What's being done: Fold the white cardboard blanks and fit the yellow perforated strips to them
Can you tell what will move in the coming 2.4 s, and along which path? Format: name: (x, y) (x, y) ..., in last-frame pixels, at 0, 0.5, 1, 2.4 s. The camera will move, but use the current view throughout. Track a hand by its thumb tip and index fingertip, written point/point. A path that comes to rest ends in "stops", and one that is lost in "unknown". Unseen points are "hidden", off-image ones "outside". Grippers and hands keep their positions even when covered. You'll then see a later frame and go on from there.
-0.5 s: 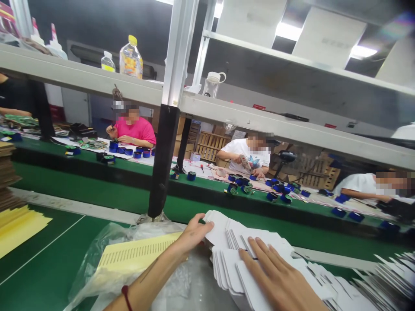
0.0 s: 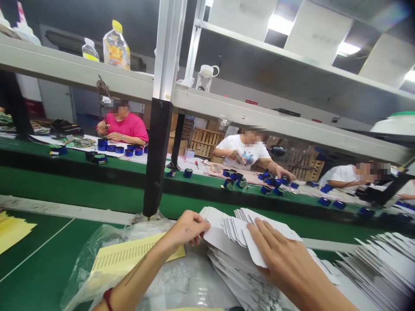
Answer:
small stack of white cardboard blanks: (245, 252) (241, 253) (253, 253) (258, 254)
right hand: (271, 248)/(247, 226) (252, 245)/(237, 229) (230, 265)/(232, 230) (227, 299)/(231, 229)

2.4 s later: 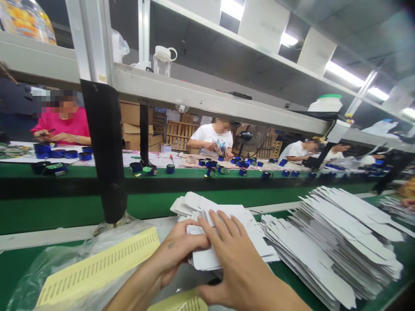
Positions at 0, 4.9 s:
left hand: (210, 242)/(204, 224) (202, 198)/(202, 198)
right hand: (199, 281)/(199, 216) (247, 220)/(240, 218)

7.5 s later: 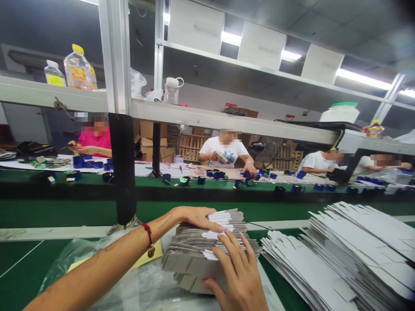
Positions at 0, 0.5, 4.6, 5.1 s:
small stack of white cardboard blanks: (207, 249) (207, 252) (205, 235) (209, 234)
right hand: (208, 271)/(212, 254) (224, 276)/(211, 241) (232, 218)/(244, 203) (233, 221)/(228, 223)

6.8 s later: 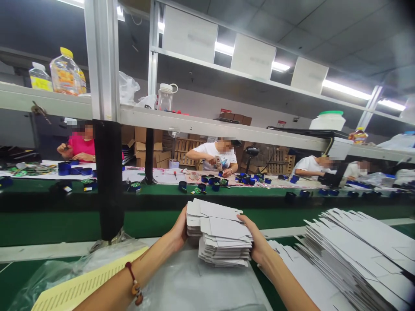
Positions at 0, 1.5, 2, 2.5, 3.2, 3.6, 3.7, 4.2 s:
left hand: (191, 202)/(202, 212) outside unknown
right hand: (234, 215)/(231, 220) (221, 301)/(220, 301) unknown

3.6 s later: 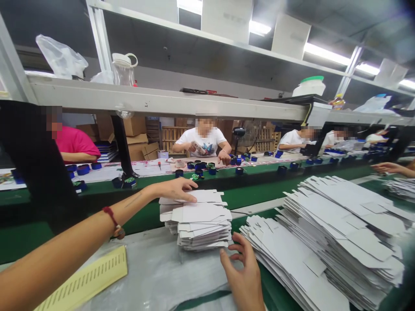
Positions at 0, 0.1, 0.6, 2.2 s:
small stack of white cardboard blanks: (198, 218) (198, 217) (199, 219) (193, 226)
left hand: (197, 200)/(198, 187) (199, 197)/(198, 186) (208, 197)/(205, 200) (199, 198)/(196, 216)
right hand: (226, 245)/(234, 235) (230, 243)/(237, 241) (227, 234)/(217, 242) (229, 216)/(217, 219)

